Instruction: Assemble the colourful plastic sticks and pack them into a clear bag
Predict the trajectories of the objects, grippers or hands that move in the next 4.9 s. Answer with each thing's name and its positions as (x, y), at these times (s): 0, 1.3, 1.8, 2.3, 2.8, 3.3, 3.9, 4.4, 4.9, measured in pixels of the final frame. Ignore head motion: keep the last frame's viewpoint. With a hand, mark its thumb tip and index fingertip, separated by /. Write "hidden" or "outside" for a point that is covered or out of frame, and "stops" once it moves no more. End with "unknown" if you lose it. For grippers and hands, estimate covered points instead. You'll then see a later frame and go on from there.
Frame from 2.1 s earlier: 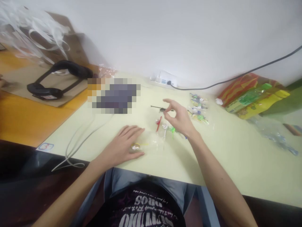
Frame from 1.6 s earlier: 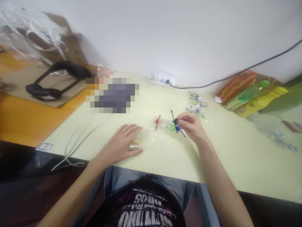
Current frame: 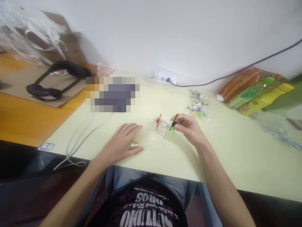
black plastic stick: (174, 124) (168, 136) (176, 135) (176, 132) (173, 116) (167, 114) (175, 126) (160, 134) (145, 141)
clear plastic bag: (147, 140) (147, 140) (147, 140) (147, 140) (147, 140) (147, 140) (143, 139) (142, 140) (141, 142)
left hand: (142, 148)/(143, 128) (142, 147)/(142, 125) (143, 138)/(151, 132) (176, 137)/(182, 135) (168, 117)/(167, 117) (164, 118)/(162, 116) (159, 128)/(162, 131) (159, 133)/(158, 133) (160, 131)/(157, 132)
right hand: (173, 127)/(172, 123) (172, 140)/(173, 139) (180, 134)/(179, 133) (176, 127)/(177, 129) (172, 124)/(172, 123) (175, 120)/(172, 120) (183, 124)/(188, 129) (167, 133)/(169, 137) (153, 141)/(152, 142)

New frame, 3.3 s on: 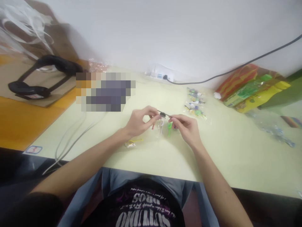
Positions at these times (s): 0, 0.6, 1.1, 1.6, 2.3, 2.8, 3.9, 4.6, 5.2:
black plastic stick: (163, 115) (172, 127) (156, 136) (139, 144) (137, 147) (132, 148) (134, 145) stops
red plastic stick: (153, 126) (153, 126) (153, 126) (153, 126) (153, 126) (153, 126) (153, 126) (156, 125) (154, 115)
clear plastic bag: (141, 139) (138, 140) (137, 141) (136, 143) (132, 147) (135, 146) (138, 144) stops
left hand: (160, 118)/(158, 116) (155, 129)/(158, 131) (155, 133)/(154, 133) (156, 132)/(154, 132) (152, 135)/(147, 136) (155, 134)/(153, 136) (154, 122)/(157, 119) (157, 126)/(161, 123) (152, 115)/(153, 114)
right hand: (172, 120)/(169, 120) (180, 125)/(185, 129) (164, 134)/(166, 137) (149, 142)/(148, 143) (146, 146)/(144, 147) (144, 146)/(142, 147) (162, 125)/(160, 125) (160, 125)/(157, 122) (166, 121)/(165, 117)

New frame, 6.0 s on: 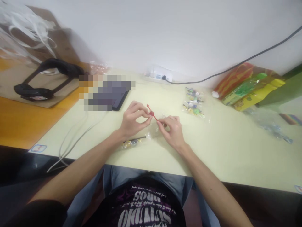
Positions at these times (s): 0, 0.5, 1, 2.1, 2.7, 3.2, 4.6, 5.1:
red plastic stick: (152, 113) (165, 122) (151, 131) (139, 138) stops
white plastic stick: (164, 118) (164, 118) (164, 118) (164, 118) (163, 118) (156, 121) (158, 128) (145, 134)
left hand: (152, 117)/(148, 120) (152, 128)/(155, 130) (152, 128)/(152, 131) (152, 125)/(155, 127) (148, 116)/(153, 111) (150, 119)/(152, 118) (152, 128)/(152, 130) (152, 128)/(151, 130)
right hand: (159, 122)/(157, 125) (175, 122)/(174, 126) (159, 130)/(157, 132) (154, 134)/(153, 138) (162, 120)/(162, 119) (157, 123)/(156, 120) (166, 129)/(168, 131) (151, 133)/(150, 133)

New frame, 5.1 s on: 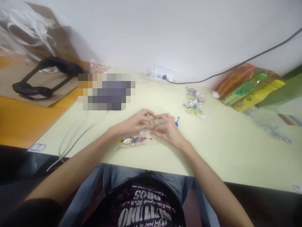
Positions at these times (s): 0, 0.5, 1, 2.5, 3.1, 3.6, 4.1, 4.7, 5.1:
white plastic stick: (145, 133) (140, 132) (135, 130) hidden hidden hidden hidden hidden hidden
green plastic stick: (171, 122) (171, 122) (171, 122) (164, 127) (161, 131) (140, 133) (131, 133) (125, 134) (125, 134)
blue plastic stick: (177, 124) (177, 124) (177, 124) (177, 124) (177, 124) (177, 124) (177, 124) (175, 124) (169, 126)
clear plastic bag: (136, 139) (134, 136) (131, 133) (132, 135) (132, 137) stops
left hand: (153, 128)/(152, 129) (149, 117)/(150, 117) (142, 123)/(139, 118) (147, 125)/(146, 128) stops
right hand: (152, 132)/(151, 132) (143, 131)/(142, 130) (138, 131)/(138, 130) (173, 135)/(172, 139) (175, 134)/(173, 134) (152, 133)/(149, 135) (147, 134)/(137, 137) (169, 130)/(170, 131) (174, 132)/(172, 126)

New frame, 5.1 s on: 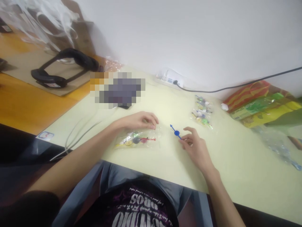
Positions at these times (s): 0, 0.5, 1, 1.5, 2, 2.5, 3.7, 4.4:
red plastic stick: (144, 141) (144, 141) (144, 141) (144, 141) (144, 141) (146, 139) (170, 120) (170, 119)
green plastic stick: (136, 135) (136, 135) (136, 135) (136, 135) (136, 135) (134, 134) (163, 126) (166, 128)
blue plastic stick: (176, 132) (161, 136) (144, 134) (151, 133) (141, 136) (141, 136) (165, 121) (168, 125)
yellow plastic stick: (128, 143) (128, 143) (128, 143) (128, 143) (128, 143) (129, 143) (167, 131) (170, 135)
clear plastic bag: (139, 138) (139, 139) (136, 138) (138, 138) (137, 138) (142, 137) (166, 122) (164, 123)
left hand: (155, 129)/(155, 131) (155, 129)/(155, 130) (155, 128)/(155, 130) (155, 128)/(155, 129) (155, 129)/(155, 130) (153, 123)/(156, 121) (166, 98)/(162, 102) (163, 105)/(159, 108)
right hand: (181, 140)/(180, 133) (173, 141)/(164, 142) (158, 135)/(148, 137) (164, 133)/(156, 135) (150, 138)/(144, 140) (172, 133)/(169, 131) (188, 114)/(185, 114) (177, 116)/(177, 115)

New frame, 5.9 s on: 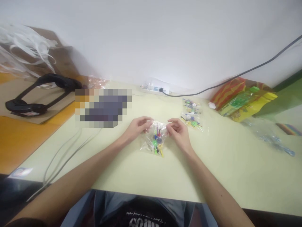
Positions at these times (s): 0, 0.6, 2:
clear plastic bag: (155, 137) (153, 140) (188, 131)
right hand: (167, 125)/(169, 123) (163, 126)/(164, 128) (179, 141)/(182, 129)

